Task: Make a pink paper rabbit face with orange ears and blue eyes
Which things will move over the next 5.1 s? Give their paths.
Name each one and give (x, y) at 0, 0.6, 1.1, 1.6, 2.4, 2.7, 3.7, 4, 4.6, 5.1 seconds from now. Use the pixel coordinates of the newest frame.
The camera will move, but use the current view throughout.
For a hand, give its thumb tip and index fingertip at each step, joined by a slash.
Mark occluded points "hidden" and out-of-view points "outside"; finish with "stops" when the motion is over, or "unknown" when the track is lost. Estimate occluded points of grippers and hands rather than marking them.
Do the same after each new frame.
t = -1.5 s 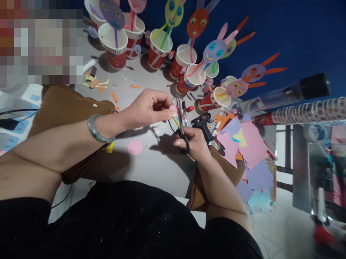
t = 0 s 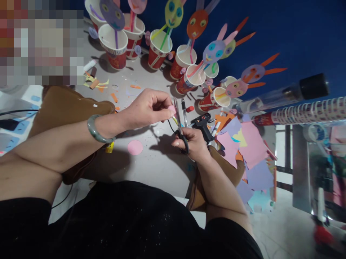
black-handled scissors: (180, 125) (180, 125) (184, 126) (183, 126) (185, 125) (189, 124) (199, 119) (204, 116) (210, 121) (206, 121)
small pink paper piece: (172, 110) (172, 110) (148, 153) (131, 156) (124, 146) (121, 142) stops
small pink paper piece: hidden hidden (167, 122) (167, 122) (167, 122) (167, 122) (167, 122) (167, 122) (167, 122) (179, 122)
left hand: (175, 114)/(167, 116) (175, 112)/(167, 115) (144, 151)/(139, 153) (126, 153)/(125, 156) (127, 135)/(127, 134) (135, 126)/(132, 125) (165, 116)/(168, 121) (170, 114)/(178, 116) (174, 116)/(184, 116) (168, 115)/(175, 110)
right hand: (167, 142)/(184, 142) (168, 141)/(185, 142) (171, 138)/(184, 141) (170, 135)/(181, 139) (173, 133)/(181, 138) (175, 131)/(183, 138) (184, 120)/(186, 132) (182, 118)/(188, 124) (180, 123)/(196, 119) (177, 126)/(189, 123)

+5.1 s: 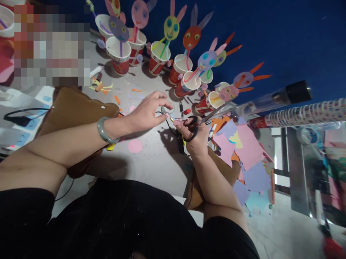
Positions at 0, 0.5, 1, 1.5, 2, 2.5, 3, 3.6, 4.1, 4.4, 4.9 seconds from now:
black-handled scissors: (201, 121) (195, 124) (191, 123) (176, 124) stops
small pink paper piece: (177, 123) (175, 126) (173, 117) (171, 104) (174, 111) stops
left hand: (166, 116)/(173, 112) (176, 128)/(172, 126) (179, 117)/(171, 119) (175, 104)/(168, 105) (177, 112)/(169, 112) stops
right hand: (174, 125)/(186, 124) (169, 132)/(179, 128) (172, 129)/(178, 127) (161, 136)/(169, 138) (164, 136)/(167, 138) (163, 136)/(167, 138) (162, 135)/(167, 138) (163, 134)/(168, 139) (164, 134)/(169, 139) stops

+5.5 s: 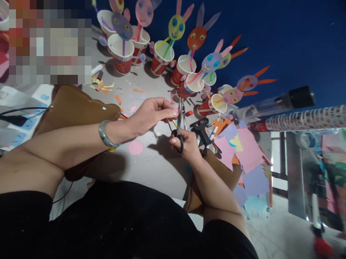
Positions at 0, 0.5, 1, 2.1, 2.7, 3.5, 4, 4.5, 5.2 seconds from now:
small pink paper piece: (176, 111) (175, 109) (174, 108) (174, 108) (174, 108) (171, 104) (169, 101) (175, 108) (184, 106)
left hand: (182, 112)/(173, 113) (180, 111)/(172, 113) (179, 110)/(171, 111) (177, 109)/(172, 112) (177, 109)/(171, 111) (173, 106)/(184, 94) (173, 97)/(178, 94) (173, 87)/(174, 94) (161, 134)/(174, 130)
right hand: (167, 138)/(173, 143) (165, 138)/(176, 143) (165, 138)/(176, 143) (166, 137)/(177, 143) (166, 137)/(176, 143) (163, 139)/(174, 145) (162, 139)/(173, 146) (170, 136)/(173, 147) (174, 135)/(176, 143)

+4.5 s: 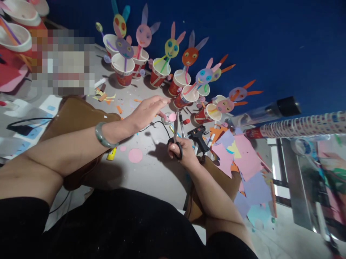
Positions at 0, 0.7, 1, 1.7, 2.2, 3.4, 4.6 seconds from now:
black-handled scissors: (175, 136) (181, 136) (182, 134) (177, 134) stops
small pink paper piece: (172, 117) (180, 115) (182, 114) (174, 120) (173, 120) (173, 126) (173, 126)
left hand: (170, 99)/(171, 105) (160, 142)/(172, 137) (176, 145)/(177, 125) (175, 120)/(172, 123) (177, 120)/(171, 126) (176, 126)/(169, 132) (176, 126)/(169, 131)
right hand: (168, 144)/(172, 154) (171, 143)/(174, 151) (171, 140)/(176, 148) (165, 144)/(172, 148) (163, 149)/(168, 147) (163, 146)/(170, 147) (164, 146)/(172, 148)

